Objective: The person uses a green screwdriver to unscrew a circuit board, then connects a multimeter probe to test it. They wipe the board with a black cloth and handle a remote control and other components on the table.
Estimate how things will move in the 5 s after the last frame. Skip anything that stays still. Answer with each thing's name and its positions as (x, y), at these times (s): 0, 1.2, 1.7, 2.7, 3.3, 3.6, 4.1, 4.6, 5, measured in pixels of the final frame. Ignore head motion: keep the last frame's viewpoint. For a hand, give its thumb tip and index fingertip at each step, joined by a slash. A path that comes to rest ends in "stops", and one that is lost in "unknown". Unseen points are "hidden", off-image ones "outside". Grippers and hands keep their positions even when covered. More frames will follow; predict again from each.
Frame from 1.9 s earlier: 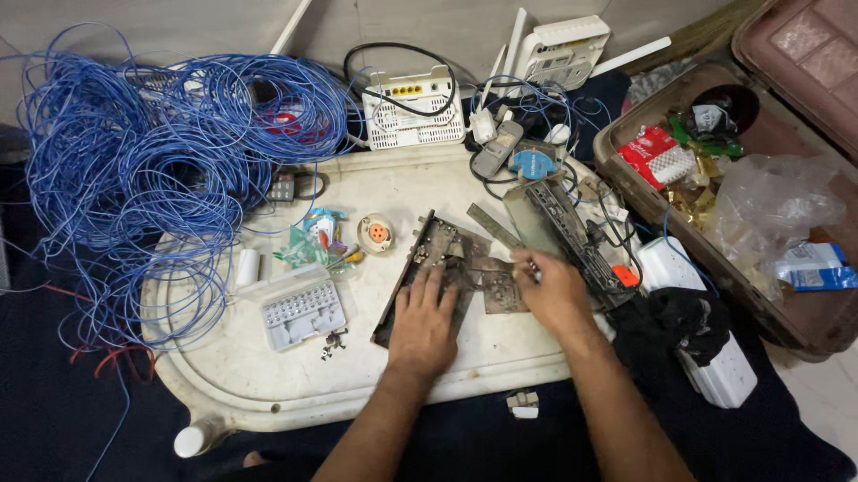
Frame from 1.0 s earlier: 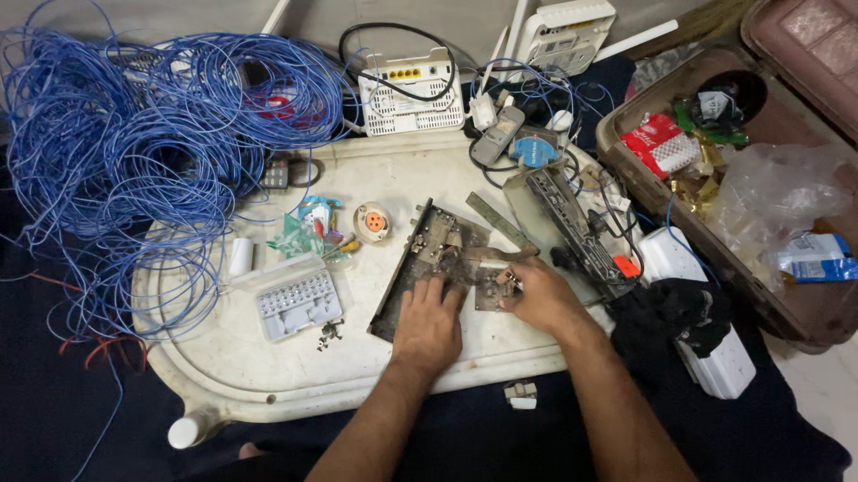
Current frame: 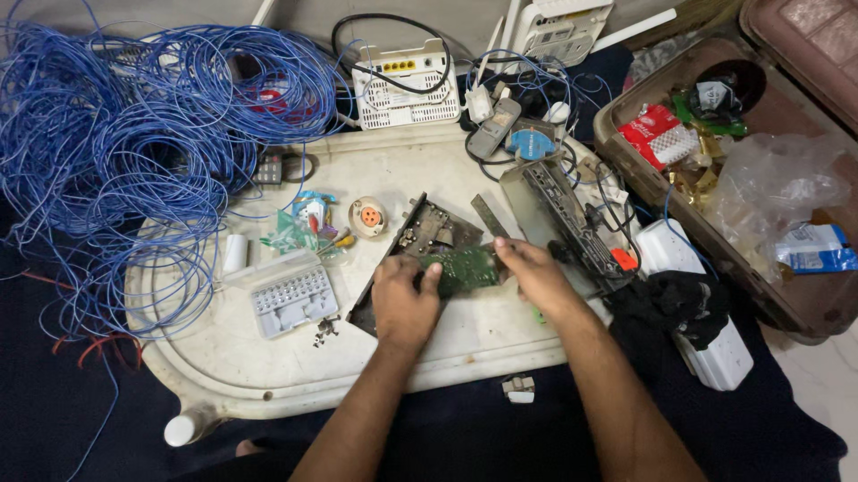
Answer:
green-handled screwdriver: (534, 305) (491, 282) (500, 316) (473, 282) (459, 294) (451, 301) (468, 323) (478, 307) (487, 305)
dusty circuit board: (463, 270) (444, 261) (442, 272) (434, 326) stops
short RCA cable with colored plugs: (327, 234) (327, 234) (327, 234) (322, 232) (325, 206) (375, 214) (402, 261) (427, 267) (450, 277)
clear plastic bag with green print: (292, 236) (292, 236) (292, 236) (292, 236) (338, 225) (337, 238) (335, 260) stops
left hand: (438, 269)/(421, 270) (448, 282)/(410, 217) (481, 299)/(440, 247) (321, 250)/(313, 237) (320, 208)/(319, 198) (366, 204)/(359, 195) (411, 263)/(393, 256) (413, 263)/(392, 242) (397, 271)/(383, 246)
right hand: (498, 242)/(489, 256) (465, 278)/(465, 286) (474, 259)/(461, 273) (444, 287)/(446, 269) (392, 355)/(393, 309) (409, 300)/(417, 266) (440, 275)/(435, 258) (466, 256)/(456, 245) (479, 249)/(469, 252)

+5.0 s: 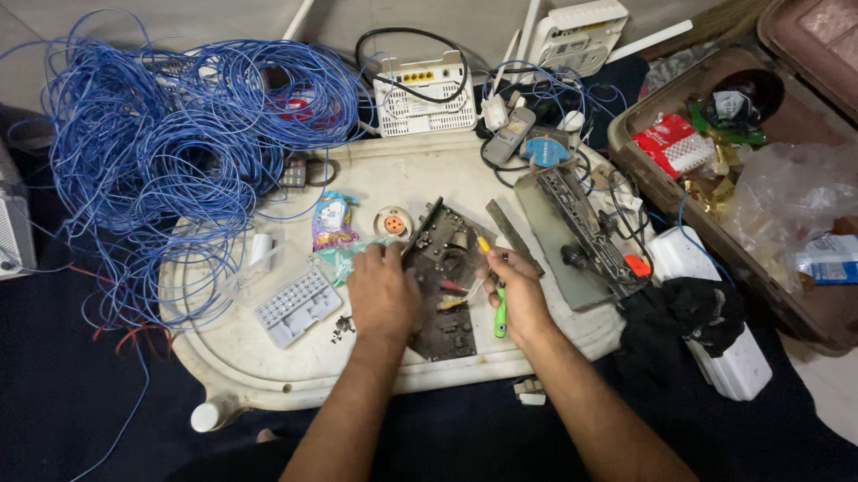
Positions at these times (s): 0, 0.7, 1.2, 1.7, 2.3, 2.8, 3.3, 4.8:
green-handled screwdriver: (500, 309) (509, 300) (509, 308) (484, 288) (488, 290) (484, 288) (474, 283) (473, 285)
dusty circuit board: (449, 328) (471, 309) (517, 288) (524, 276) stops
dark metal set-top box chassis: (440, 278) (454, 272) (483, 274) stops
short RCA cable with colored plugs: (464, 281) (481, 270) (473, 278) (443, 294) (440, 288) (418, 267) (412, 301) (425, 316)
narrow circuit strip with ribbon cable: (512, 234) (503, 215) (510, 210) (490, 207) stops
left hand: (412, 274)/(400, 250) (417, 292)/(408, 258) (444, 264)/(454, 273) (426, 293)/(419, 264) (427, 275)/(432, 249) (430, 294)/(413, 243) (419, 273)/(427, 277) (440, 300)/(441, 305)
right hand: (493, 254)/(483, 258) (525, 243)/(510, 242) (506, 252)/(494, 253) (457, 303)/(469, 281) (457, 308)/(465, 285) (466, 307)/(468, 264) (454, 292)/(461, 266) (456, 293)/(453, 269)

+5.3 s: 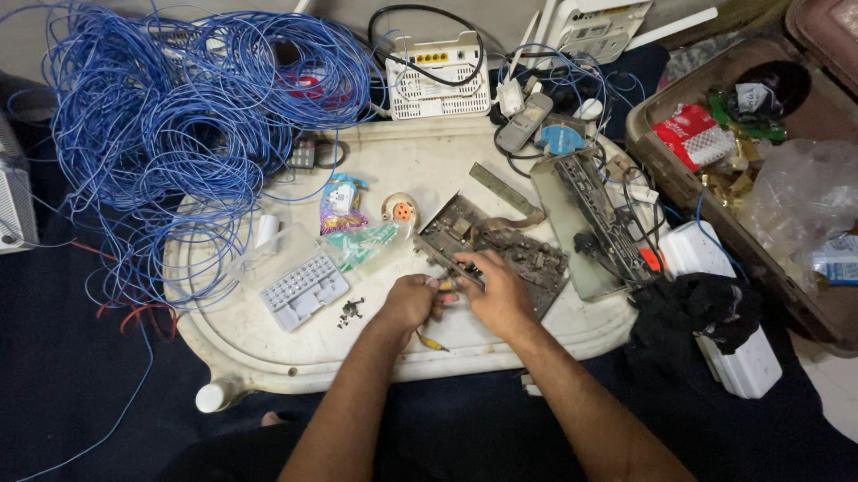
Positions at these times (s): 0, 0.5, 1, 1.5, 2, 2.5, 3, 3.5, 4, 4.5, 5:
green-handled screwdriver: (476, 273) (476, 271) (475, 274) (475, 275) (476, 275) (483, 275) (481, 275) (476, 283) (472, 291) (490, 271) (473, 276)
short RCA cable with colored plugs: (429, 315) (430, 313) (429, 314) (433, 310) (432, 313) (422, 315) (420, 312) (409, 275) (433, 290) (433, 273) (399, 288)
left hand: (436, 281)/(443, 294) (442, 277)/(446, 296) (442, 275)/(443, 294) (440, 278)/(437, 290) (438, 276)/(444, 278) (436, 281)/(445, 275) (437, 274)/(438, 289) (366, 231)/(380, 246) (423, 266)/(427, 274) (455, 291)/(450, 263) (430, 291)/(422, 282)
right hand: (460, 282)/(458, 257) (460, 283)/(458, 257) (458, 284)/(457, 257) (457, 283)/(456, 258) (460, 282)/(456, 257) (459, 281)/(458, 256) (458, 281)/(457, 256) (438, 301)/(443, 281) (444, 291)/(447, 264) (464, 265)/(463, 258) (456, 278)/(456, 253)

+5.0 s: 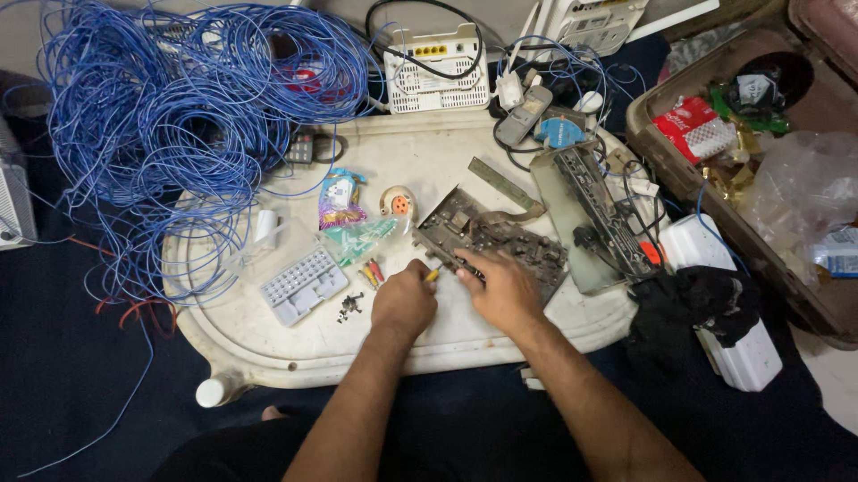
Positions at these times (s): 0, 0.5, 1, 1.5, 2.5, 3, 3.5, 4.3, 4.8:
green-handled screwdriver: (476, 272) (479, 270) (479, 271) (483, 271) (490, 265) stops
short RCA cable with colored plugs: (402, 284) (408, 286) (408, 286) (409, 283) (429, 273) (432, 279) (426, 293) (422, 311) (424, 310)
left hand: (432, 287)/(425, 278) (439, 283)/(432, 277) (437, 281)/(430, 273) (439, 278)/(432, 275) (436, 269)/(425, 267) (434, 262)/(426, 278) (435, 319)/(427, 281) (430, 282)/(427, 287) (430, 308)/(427, 309)

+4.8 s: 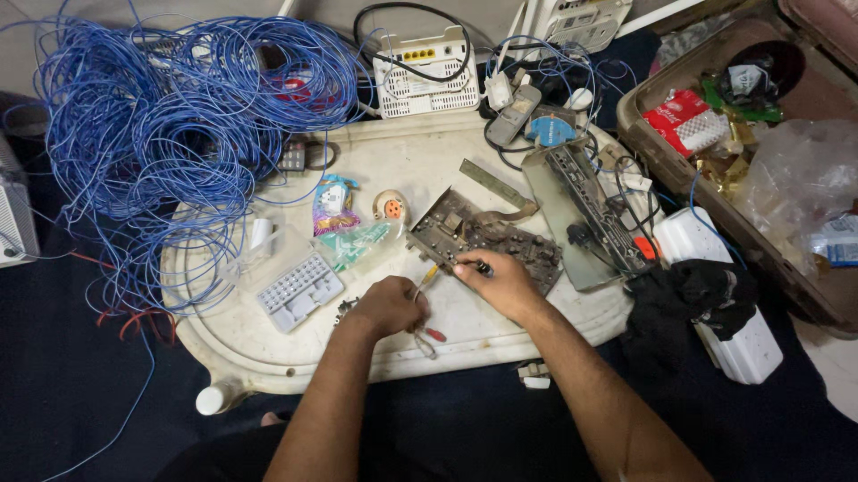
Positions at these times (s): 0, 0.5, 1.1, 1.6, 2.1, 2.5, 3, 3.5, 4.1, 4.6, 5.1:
short RCA cable with colored plugs: (418, 313) (419, 315) (416, 338) (416, 338) (416, 338) (413, 312) (403, 289) (404, 277) (416, 314) stops
left hand: (424, 311)/(421, 312) (438, 287)/(418, 283) (446, 268)/(430, 255) (439, 258)/(401, 229) (443, 255)/(407, 225) (416, 307)/(409, 288) (409, 262)/(410, 249) (408, 270)/(424, 277) (395, 248)/(393, 247) (296, 176)/(291, 150) (290, 170)/(289, 152)
right hand: (457, 271)/(459, 259) (465, 265)/(469, 254) (488, 250)/(476, 242) (473, 270)/(482, 249) (476, 267)/(477, 253) (472, 265)/(474, 248) (457, 274)/(467, 241) (462, 265)/(473, 244) (461, 277)/(474, 271) (461, 285)/(468, 275) (457, 286)/(468, 275)

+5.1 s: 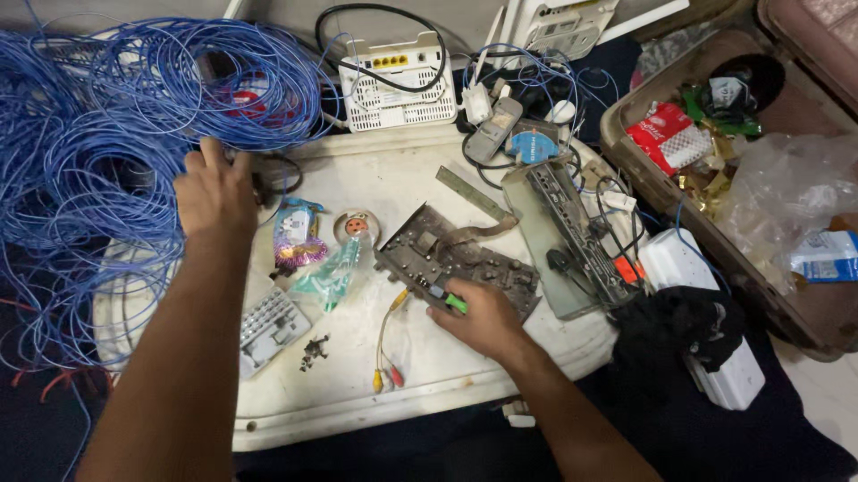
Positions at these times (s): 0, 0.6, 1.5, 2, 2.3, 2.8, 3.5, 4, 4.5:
green-handled screwdriver: (454, 303) (455, 300) (460, 291) (437, 311) (442, 300) (459, 299) (470, 268) (462, 292) (470, 291)
black remote control: (249, 185) (271, 182) (264, 172) (381, 288) (391, 285) (394, 326) (415, 340) (380, 391) (398, 389)
left hand: (243, 186)/(241, 166) (253, 191)/(259, 164) (270, 165)/(255, 143) (360, 229)/(361, 222) (309, 242)/(285, 229) (399, 278)/(385, 267) (425, 284)/(441, 299) (397, 319)/(385, 343) (411, 310)/(396, 337)
right hand: (430, 312)/(442, 299) (432, 308)/(443, 294) (443, 292)/(455, 273) (403, 318)/(405, 302) (414, 307)/(413, 301) (437, 305)/(442, 299) (456, 268)/(451, 273) (441, 305)/(451, 277) (443, 303)/(450, 285)

